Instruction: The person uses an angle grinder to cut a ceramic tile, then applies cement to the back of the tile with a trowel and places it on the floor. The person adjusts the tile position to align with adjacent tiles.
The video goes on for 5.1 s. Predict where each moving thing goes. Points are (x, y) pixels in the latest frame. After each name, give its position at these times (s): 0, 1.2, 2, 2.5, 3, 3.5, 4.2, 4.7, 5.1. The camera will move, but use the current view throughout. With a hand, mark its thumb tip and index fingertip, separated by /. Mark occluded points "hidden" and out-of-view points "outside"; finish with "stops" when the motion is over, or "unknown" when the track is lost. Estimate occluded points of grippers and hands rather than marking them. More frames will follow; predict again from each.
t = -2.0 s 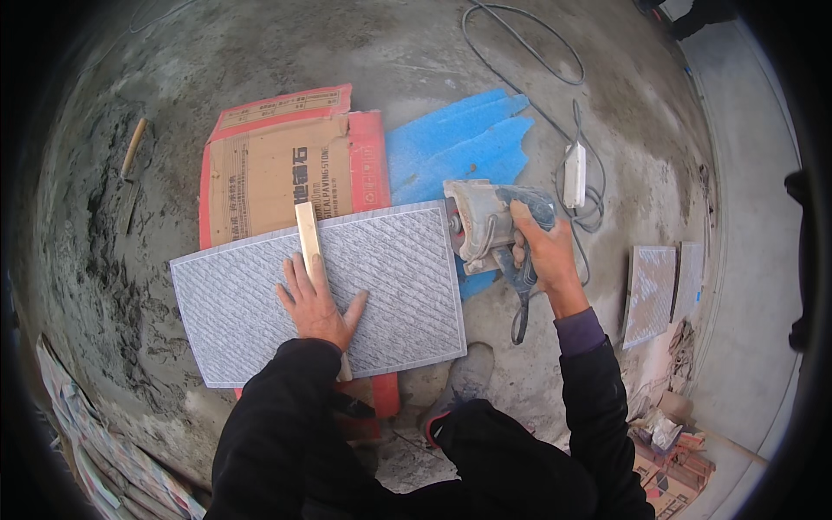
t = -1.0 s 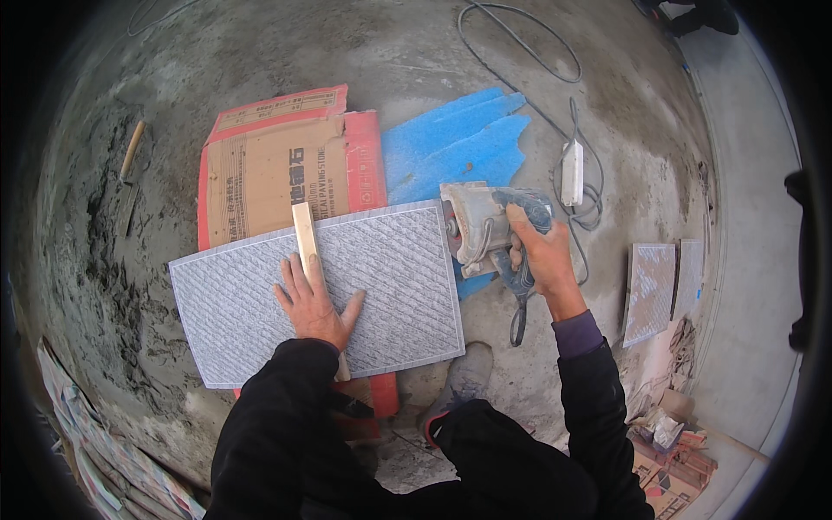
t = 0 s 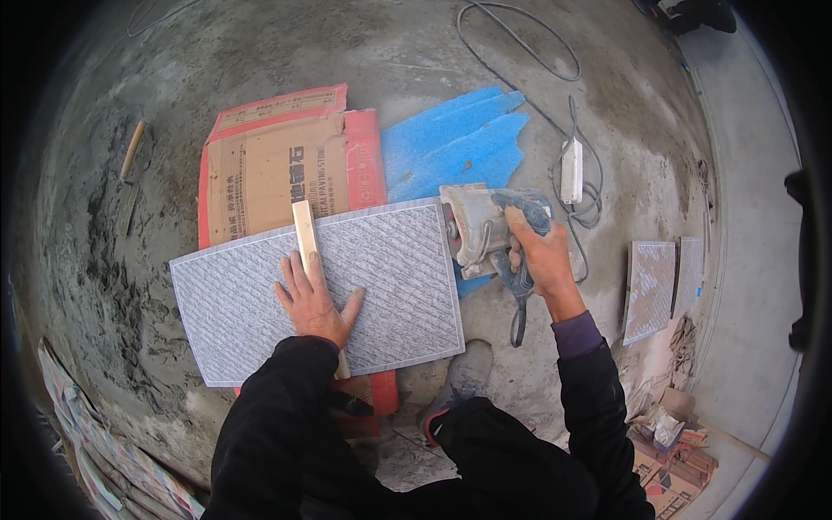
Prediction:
dusty blue-grey electric tile cutter: (491, 229) (492, 235) (493, 241) (493, 241) (492, 239) (495, 241) (495, 243) stops
right hand: (508, 214)/(507, 218) (507, 222)/(506, 222) (508, 231)/(504, 230) (508, 232)/(503, 231) (509, 227)/(505, 232) (511, 230)/(508, 234) (510, 236)/(505, 227) (512, 238)/(507, 235) (512, 241)/(507, 236)

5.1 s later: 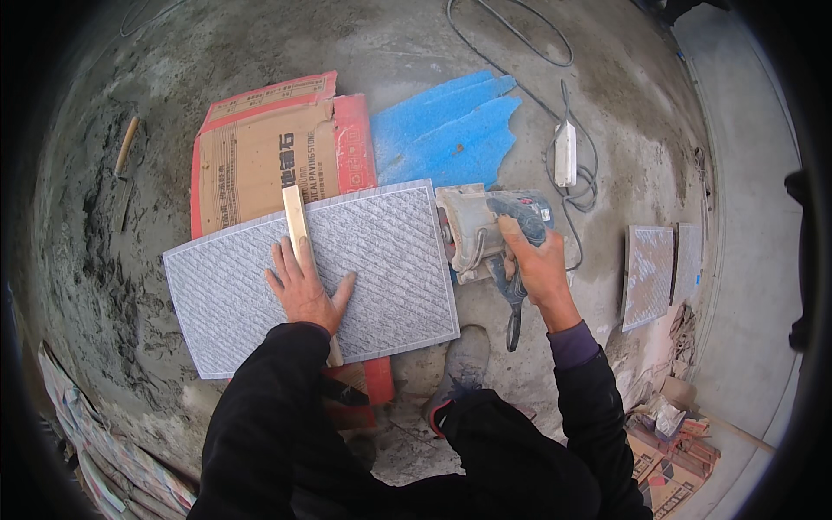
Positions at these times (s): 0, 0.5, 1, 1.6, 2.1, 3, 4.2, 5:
dusty blue-grey electric tile cutter: (487, 230) (488, 231) (489, 235) (490, 238) (490, 242) (491, 247) (493, 257) (502, 263)
right hand: (503, 222)/(498, 219) (502, 224)/(498, 222) (503, 226)/(498, 223) (505, 231)/(501, 228) (505, 234)/(499, 230) (506, 241)/(500, 238) (508, 253)/(502, 247) (519, 261)/(513, 263)

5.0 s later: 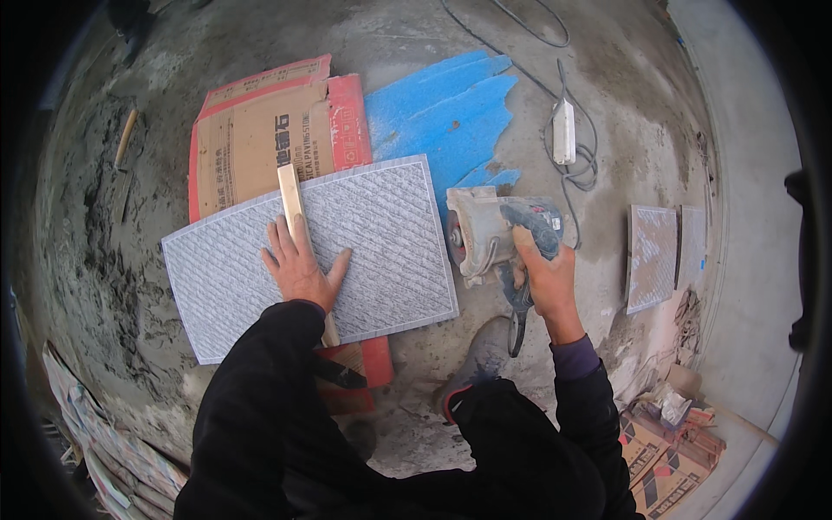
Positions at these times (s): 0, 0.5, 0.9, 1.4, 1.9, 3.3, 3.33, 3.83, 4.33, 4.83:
dusty blue-grey electric tile cutter: (501, 235) (493, 236) (492, 237) (491, 238) (491, 241) (494, 250) (494, 250) (495, 254) (496, 257) (499, 261)
right hand: (518, 233)/(513, 236) (507, 237)/(503, 228) (508, 238)/(503, 231) (506, 237)/(502, 242) (504, 242)/(501, 233) (509, 254)/(507, 262) (509, 254)/(507, 263) (510, 258)/(509, 265) (511, 264)/(508, 263) (512, 271)/(510, 259)

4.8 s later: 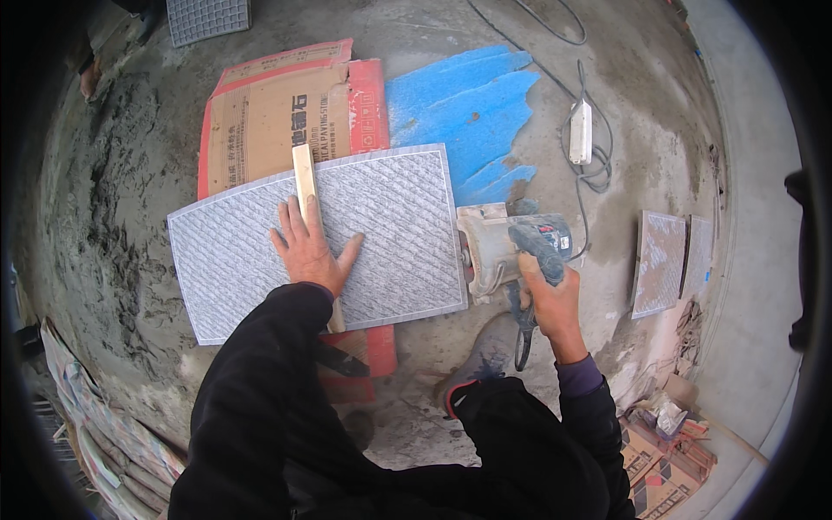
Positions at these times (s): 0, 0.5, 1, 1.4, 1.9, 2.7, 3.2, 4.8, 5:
dusty blue-grey electric tile cutter: (508, 251) (510, 256) (512, 261) (511, 262) (512, 266) (515, 270) stops
right hand: (521, 262)/(519, 250) (526, 264)/(522, 271) (525, 269)/(522, 272) (525, 273)/(522, 275) (525, 277)/(523, 281) (528, 282)/(525, 284) (528, 285)/(526, 286) (530, 291)/(528, 297) (529, 292)/(527, 294)

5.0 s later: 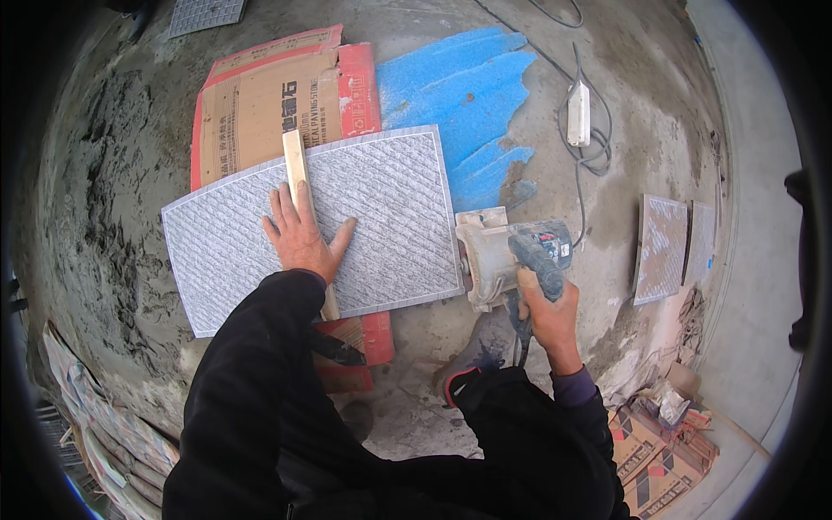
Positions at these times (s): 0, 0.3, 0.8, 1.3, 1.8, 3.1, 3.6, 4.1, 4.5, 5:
right hand: (522, 274)/(520, 276) (521, 274)/(520, 277) (522, 277)/(523, 281) (524, 281)/(523, 282) (524, 280)/(522, 285) (524, 281)/(522, 283) (525, 283)/(523, 286) (525, 284)/(522, 288) (530, 288)/(526, 291) (530, 278)/(524, 282)

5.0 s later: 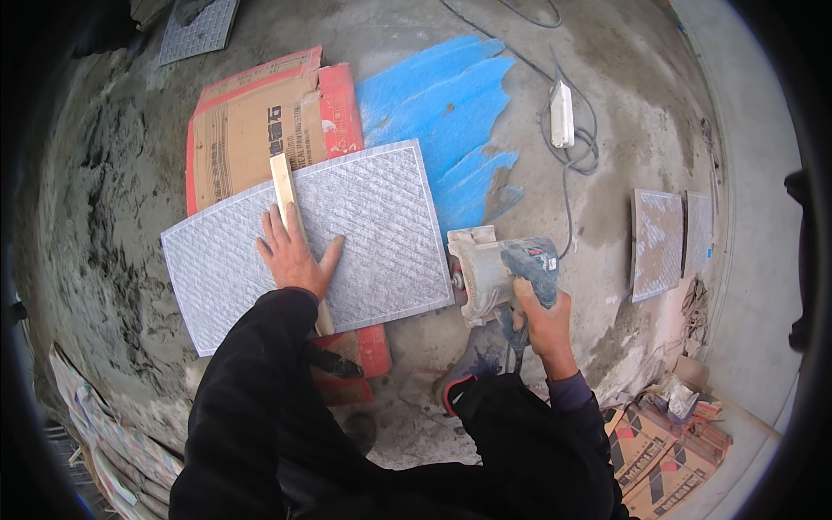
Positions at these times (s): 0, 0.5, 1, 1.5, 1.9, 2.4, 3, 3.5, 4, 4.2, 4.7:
dusty blue-grey electric tile cutter: (498, 272) (501, 214) (488, 181) (484, 184) (482, 183) (480, 173) (477, 165) (476, 161) (476, 156) (474, 154) (472, 149)
right hand: (518, 284)/(513, 289) (510, 234)/(510, 227) (496, 197)/(496, 189) (493, 196)/(491, 195) (491, 193)/(490, 195) (487, 184)/(487, 184) (485, 172)/(485, 177) (483, 166)/(483, 164) (483, 162)/(482, 163) (482, 164)/(482, 151) (480, 155)/(479, 158)

